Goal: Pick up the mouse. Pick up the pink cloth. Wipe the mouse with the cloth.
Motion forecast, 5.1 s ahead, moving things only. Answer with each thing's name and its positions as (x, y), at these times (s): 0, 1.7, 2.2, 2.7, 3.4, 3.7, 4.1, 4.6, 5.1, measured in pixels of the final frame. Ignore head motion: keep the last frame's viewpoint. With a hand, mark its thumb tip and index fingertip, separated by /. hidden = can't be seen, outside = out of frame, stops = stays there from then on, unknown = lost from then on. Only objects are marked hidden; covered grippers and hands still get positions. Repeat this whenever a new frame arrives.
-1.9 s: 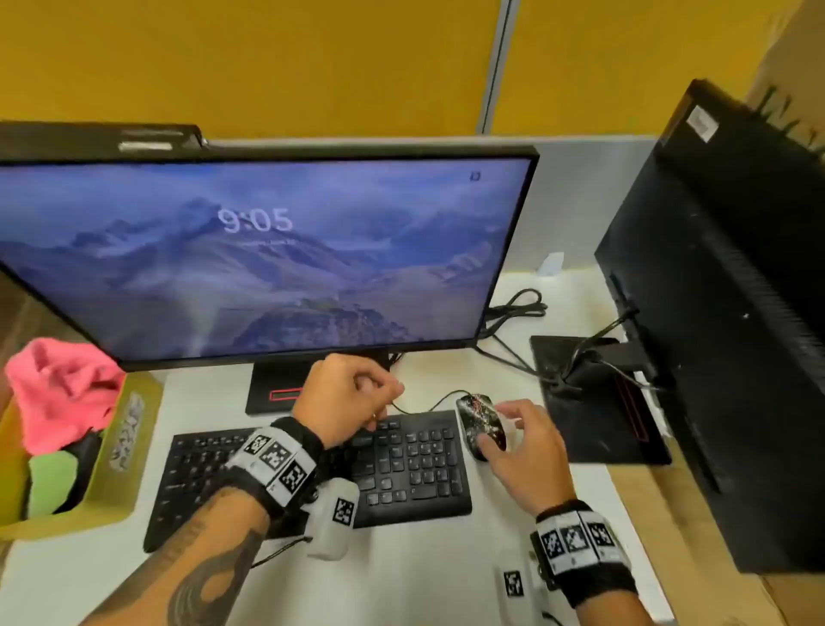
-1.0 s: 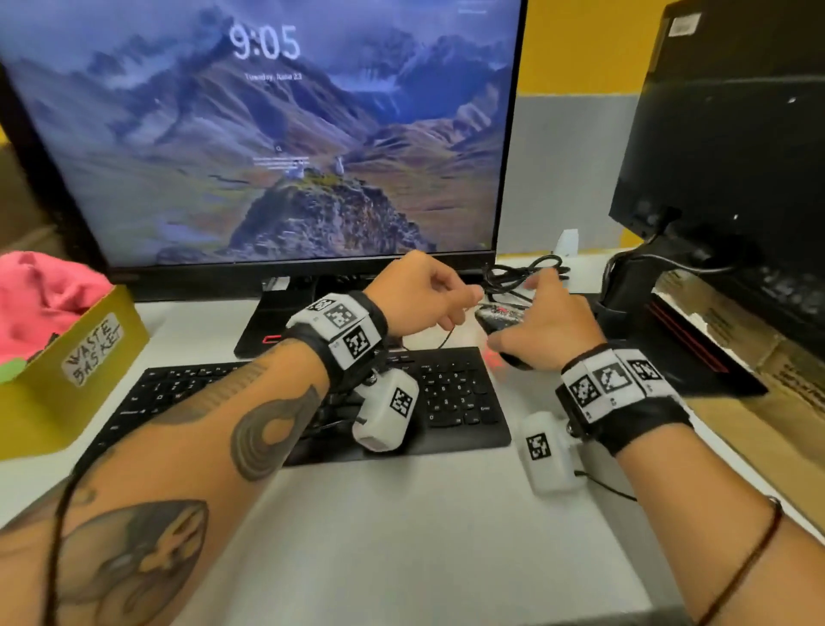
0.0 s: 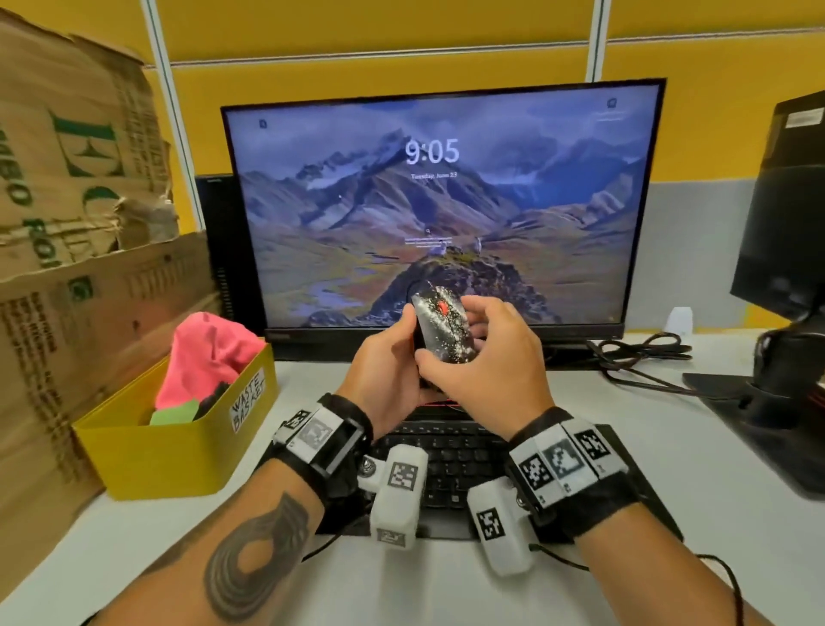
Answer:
black computer mouse: (442, 325) (328, 369) (318, 379) (308, 390) (308, 372) (321, 359) (354, 354) (408, 347) (378, 359)
pink cloth: (206, 356) (206, 356) (206, 356) (201, 352) (334, 235) (459, 308) (506, 344) (475, 376) (421, 403)
left hand: (409, 307)/(454, 315) (309, 343)/(344, 345) unknown
right hand: (417, 353)/(459, 296) (205, 308)/(195, 310) (207, 340)/(199, 344) (194, 319)/(203, 318) (357, 161)/(342, 156) (452, 227)/(441, 223) (496, 288)/(497, 239) (472, 323)/(492, 271) (401, 314)/(421, 302)

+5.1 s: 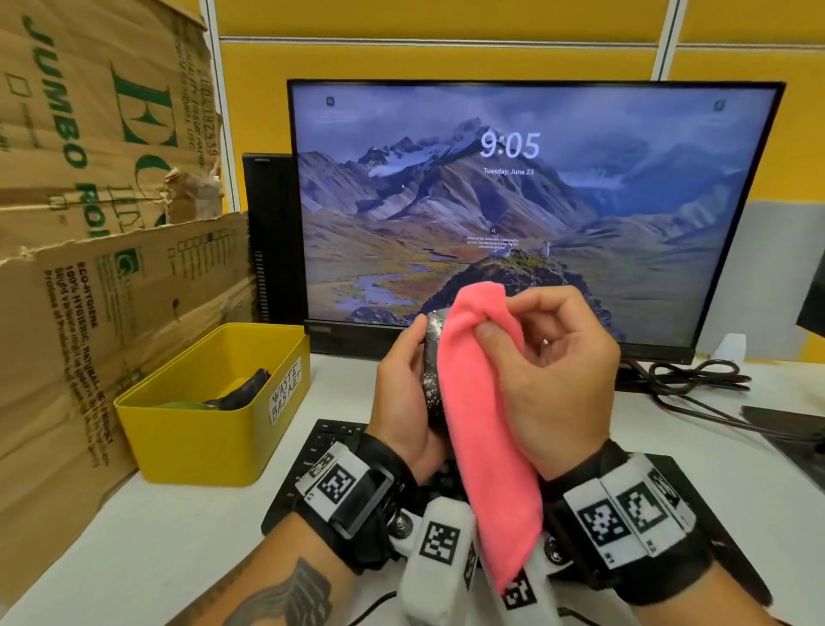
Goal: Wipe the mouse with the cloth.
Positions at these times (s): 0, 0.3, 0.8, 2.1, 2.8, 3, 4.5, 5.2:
black computer mouse: (437, 365) (433, 369) (426, 363) (450, 361) (438, 383) (445, 380) (458, 358) (428, 359)
pink cloth: (487, 419) (479, 414) (465, 415) (499, 402) (485, 424) (490, 418) (537, 417) (465, 425)
left hand: (429, 320)/(485, 324) (434, 317)/(486, 321) (421, 310)/(474, 310) (419, 303)/(489, 320) (404, 299)/(488, 326) (412, 298)/(494, 327) (436, 315)/(483, 320) (428, 313)/(490, 321)
right hand: (477, 320)/(505, 309) (480, 312)/(485, 291) (445, 337)/(447, 296) (493, 304)/(483, 288) (448, 339)/(433, 320) (462, 325)/(445, 307) (525, 339)/(511, 299) (453, 360)/(428, 330)

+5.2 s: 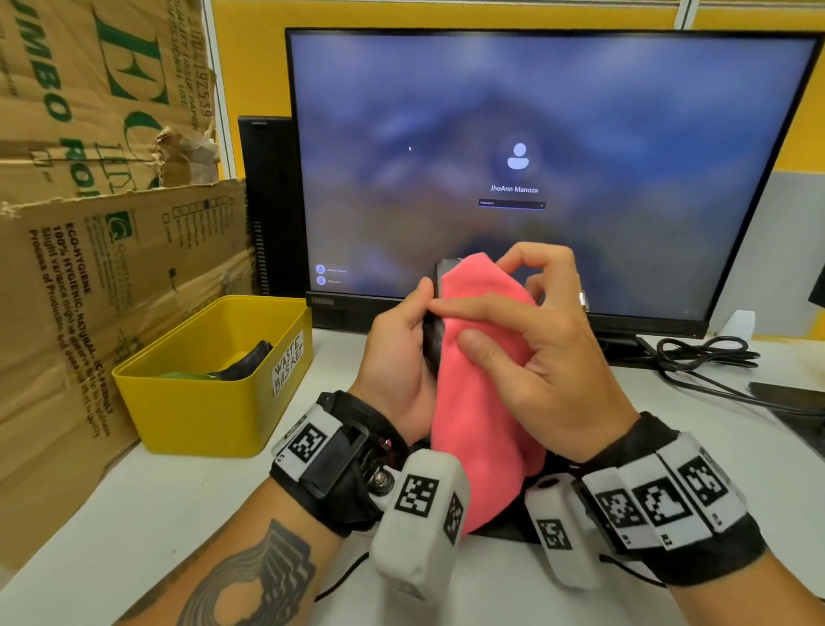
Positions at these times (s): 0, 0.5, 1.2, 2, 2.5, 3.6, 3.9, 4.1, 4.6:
black computer mouse: (436, 329) (454, 312) (428, 312) (442, 317) (462, 302) (498, 276) (486, 282) (484, 283) (500, 316)
pink cloth: (477, 394) (520, 386) (490, 397) (493, 399) (517, 389) (520, 372) (503, 369) (518, 375) (553, 388)
left hand: (437, 281)/(501, 290) (423, 281)/(492, 287) (417, 281)/(471, 290) (437, 296)/(464, 297) (431, 266)/(464, 298) (468, 283)/(493, 300) (473, 276)/(493, 285) (476, 278)/(488, 280) (482, 291)/(510, 309)
right hand: (464, 328)/(439, 296) (536, 276)/(539, 265) (455, 347)/(463, 305) (463, 359)/(465, 302) (502, 322)/(504, 278) (546, 270)/(572, 246) (515, 285)/(519, 270) (514, 284)/(508, 264) (554, 270)/(545, 285)

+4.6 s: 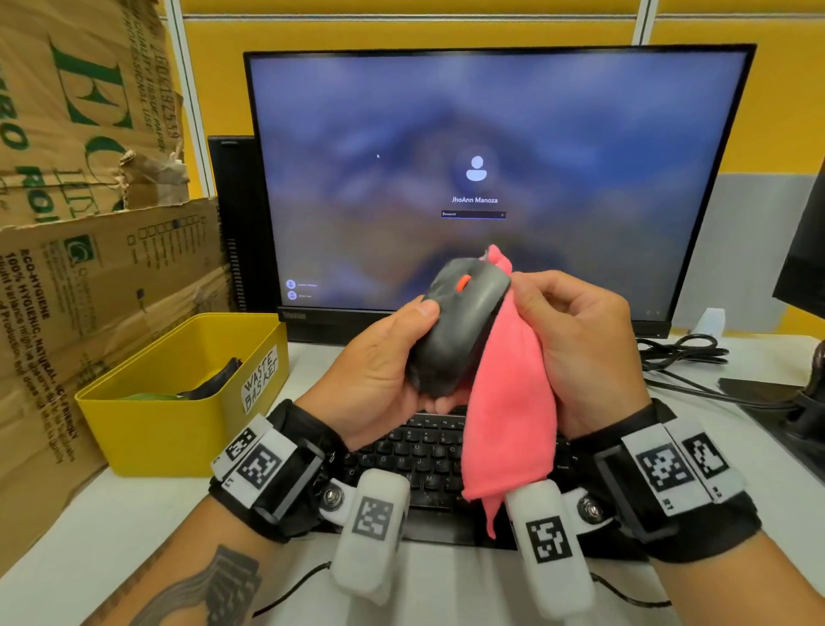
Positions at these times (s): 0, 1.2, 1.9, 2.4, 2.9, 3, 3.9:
black computer mouse: (458, 325) (410, 339) (418, 315) (423, 327) (426, 340) (412, 343) (419, 341)
pink cloth: (511, 394) (450, 360) (523, 318) (496, 373) (478, 403) (447, 417) (463, 409)
left hand: (438, 301)/(468, 318) (420, 297)/(437, 323) (410, 284)/(434, 323) (418, 296)/(436, 337) (433, 307)/(442, 353) (433, 304)/(429, 349) (430, 296)/(439, 345)
right hand: (507, 278)/(499, 293) (462, 325)/(433, 301) (546, 274)/(557, 250) (535, 265)/(545, 249) (500, 295)/(488, 294) (467, 318)/(451, 314) (462, 311)/(459, 310)

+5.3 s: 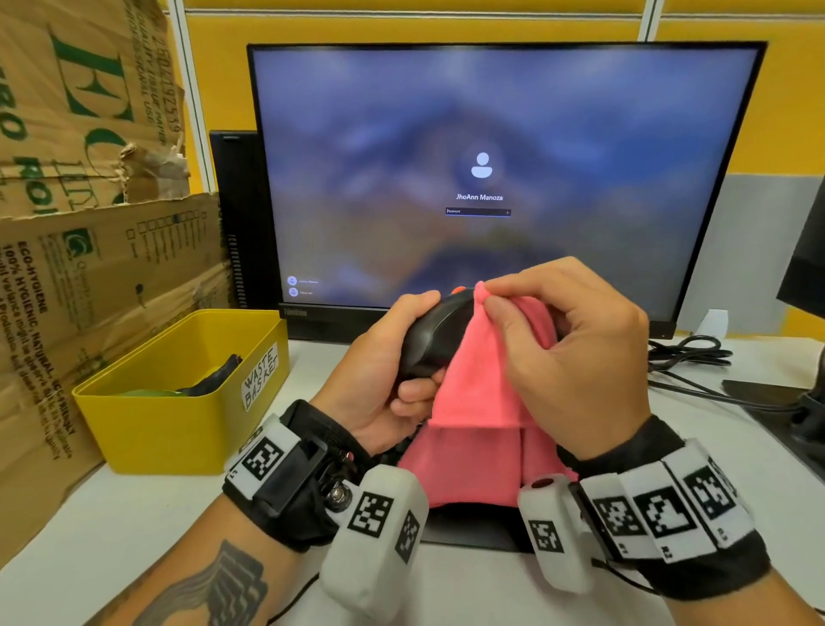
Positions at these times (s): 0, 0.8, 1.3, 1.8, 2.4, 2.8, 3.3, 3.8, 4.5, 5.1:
black computer mouse: (437, 334) (450, 341) (455, 345) (448, 340) (451, 372) (460, 375) (460, 367) (457, 369) (426, 363) (439, 346)
pink cloth: (483, 407) (509, 411) (515, 410) (540, 387) (513, 413) (517, 426) (535, 399) (511, 411) (485, 400) (486, 407)
left hand: (439, 294)/(457, 339) (494, 382)/(488, 323) (489, 400)/(492, 318) (471, 379)/(478, 322) (489, 409)/(489, 355) (490, 417)/(495, 353) (484, 417)/(491, 355) (494, 412)/(488, 356) (430, 292)/(467, 315) (499, 371)/(486, 335)
right hand: (498, 297)/(491, 293) (501, 314)/(492, 312) (508, 316)/(497, 314) (568, 269)/(571, 271) (493, 315)/(487, 321) (508, 304)/(531, 370) (566, 267)/(578, 334) (552, 260)/(535, 314) (486, 333)/(473, 310) (493, 324)/(469, 307)

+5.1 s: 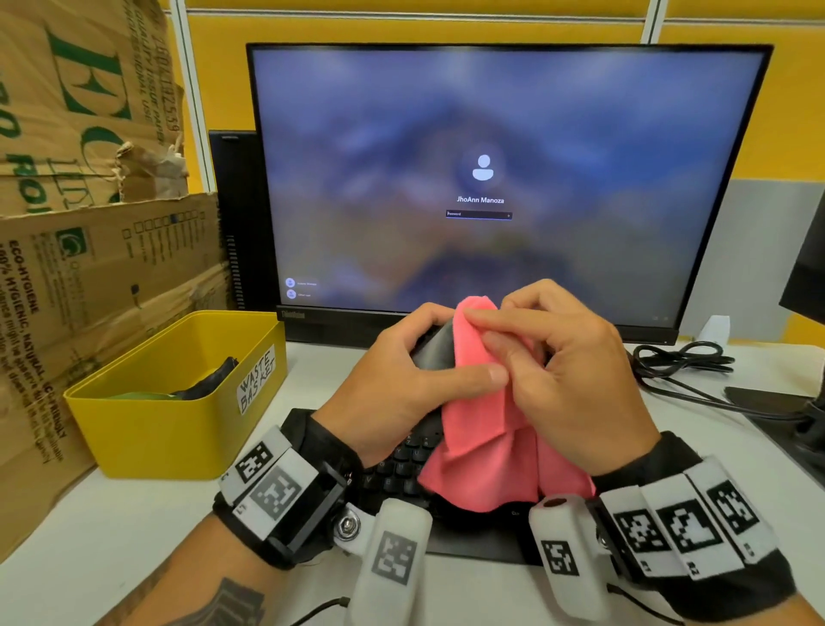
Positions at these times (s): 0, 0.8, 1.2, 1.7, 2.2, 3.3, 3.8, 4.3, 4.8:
black computer mouse: (437, 351) (449, 392) (443, 316) (448, 348) (432, 338) (438, 358) (423, 353) (413, 419) (428, 378)
pink cloth: (485, 413) (494, 408) (446, 419) (535, 376) (483, 408) (473, 403) (478, 398) (448, 391) (467, 395)
left hand: (499, 377)/(485, 340) (476, 328)/(496, 348) (407, 274)/(470, 326) (418, 299)/(475, 319) (419, 305)/(447, 310) (453, 330)/(454, 318) (391, 293)/(448, 292) (410, 295)/(460, 317) (422, 309)/(466, 322)
right hand: (492, 329)/(469, 311) (502, 324)/(482, 301) (446, 363)/(415, 348) (560, 277)/(559, 241) (489, 329)/(474, 310) (468, 340)/(465, 322) (485, 330)/(480, 316) (449, 348)/(426, 325) (473, 339)/(452, 325)

